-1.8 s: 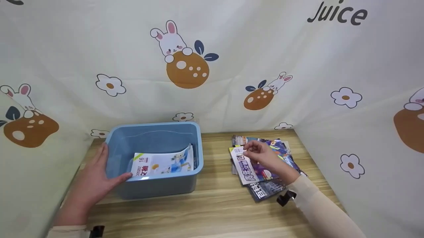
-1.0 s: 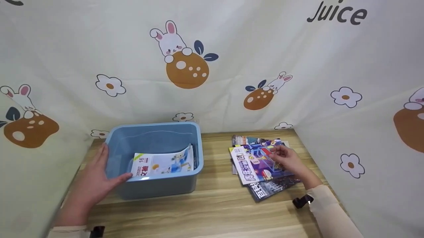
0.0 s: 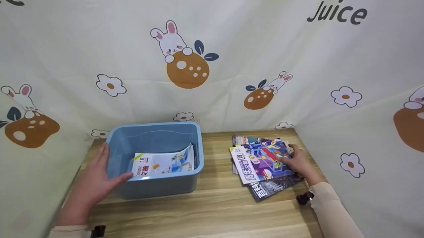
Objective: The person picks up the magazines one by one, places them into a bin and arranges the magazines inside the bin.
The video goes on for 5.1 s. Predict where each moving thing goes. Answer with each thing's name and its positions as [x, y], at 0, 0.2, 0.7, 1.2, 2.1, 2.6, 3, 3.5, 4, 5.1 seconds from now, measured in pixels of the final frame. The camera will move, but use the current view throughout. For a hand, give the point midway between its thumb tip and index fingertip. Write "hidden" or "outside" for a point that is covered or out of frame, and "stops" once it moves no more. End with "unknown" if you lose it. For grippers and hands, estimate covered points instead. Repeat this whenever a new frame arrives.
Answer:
colorful purple illustrated magazine: [263, 161] [263, 161] [263, 160] [264, 159] [265, 159] [266, 162] [263, 166] [261, 154] [257, 143] [247, 136]
right hand: [281, 153] [279, 155] [276, 158] [277, 157] [277, 154] [277, 153] [276, 156] [277, 148] [276, 139] [269, 133]

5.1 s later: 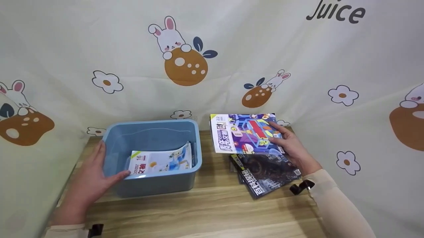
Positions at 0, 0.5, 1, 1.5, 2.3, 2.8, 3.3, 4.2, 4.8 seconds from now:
colorful purple illustrated magazine: [246, 134] [238, 131] [231, 129] [222, 130] [210, 130] [205, 130] [199, 131] [191, 134] [180, 136]
right hand: [267, 131] [260, 128] [253, 126] [245, 126] [233, 126] [227, 126] [223, 126] [214, 128] [204, 128]

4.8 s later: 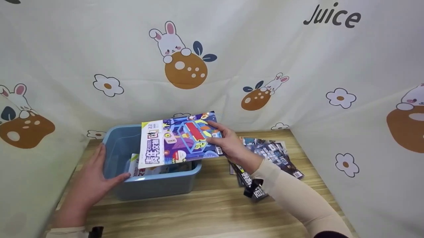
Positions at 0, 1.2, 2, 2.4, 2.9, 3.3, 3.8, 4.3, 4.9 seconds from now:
colorful purple illustrated magazine: [180, 139] [159, 143] [152, 147] [150, 150] [149, 150] [160, 164] stops
right hand: [204, 131] [183, 133] [173, 136] [170, 137] [167, 138] [165, 137] [177, 138] [217, 149] [253, 153]

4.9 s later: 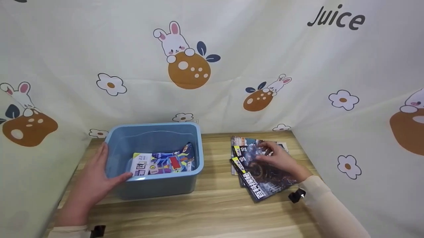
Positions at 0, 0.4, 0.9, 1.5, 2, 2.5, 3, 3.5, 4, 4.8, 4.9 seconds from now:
dark sci-fi cover magazine: [266, 171] [266, 171] [266, 171] [268, 170] [268, 170] [269, 170] [268, 171] [268, 165] [262, 153] [256, 144] [255, 144]
right hand: [255, 154] [267, 157] [276, 159] [277, 162] [275, 164] [276, 164] [275, 160] [277, 154] [276, 147] [272, 139] [271, 139]

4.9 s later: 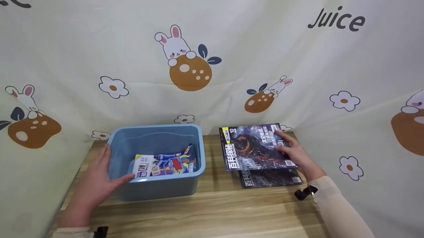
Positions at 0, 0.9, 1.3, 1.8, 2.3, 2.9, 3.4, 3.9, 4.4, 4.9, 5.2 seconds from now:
dark sci-fi cover magazine: [256, 147] [250, 143] [241, 141] [234, 139] [221, 139] [209, 139] [199, 140] [188, 142] [179, 144] [175, 143] [171, 145]
right hand: [272, 140] [268, 136] [260, 133] [252, 131] [240, 130] [229, 130] [220, 130] [210, 132] [201, 133] [196, 132] [193, 133]

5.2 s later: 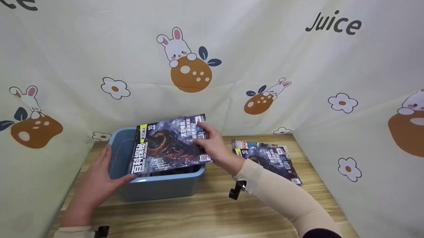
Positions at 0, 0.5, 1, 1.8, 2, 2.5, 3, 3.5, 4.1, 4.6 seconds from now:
dark sci-fi cover magazine: [172, 145] [162, 148] [159, 150] [156, 151] [156, 153] [162, 157] stops
right hand: [193, 133] [184, 135] [179, 136] [174, 136] [174, 134] [192, 134] [225, 145] [257, 152] [275, 156] [281, 160]

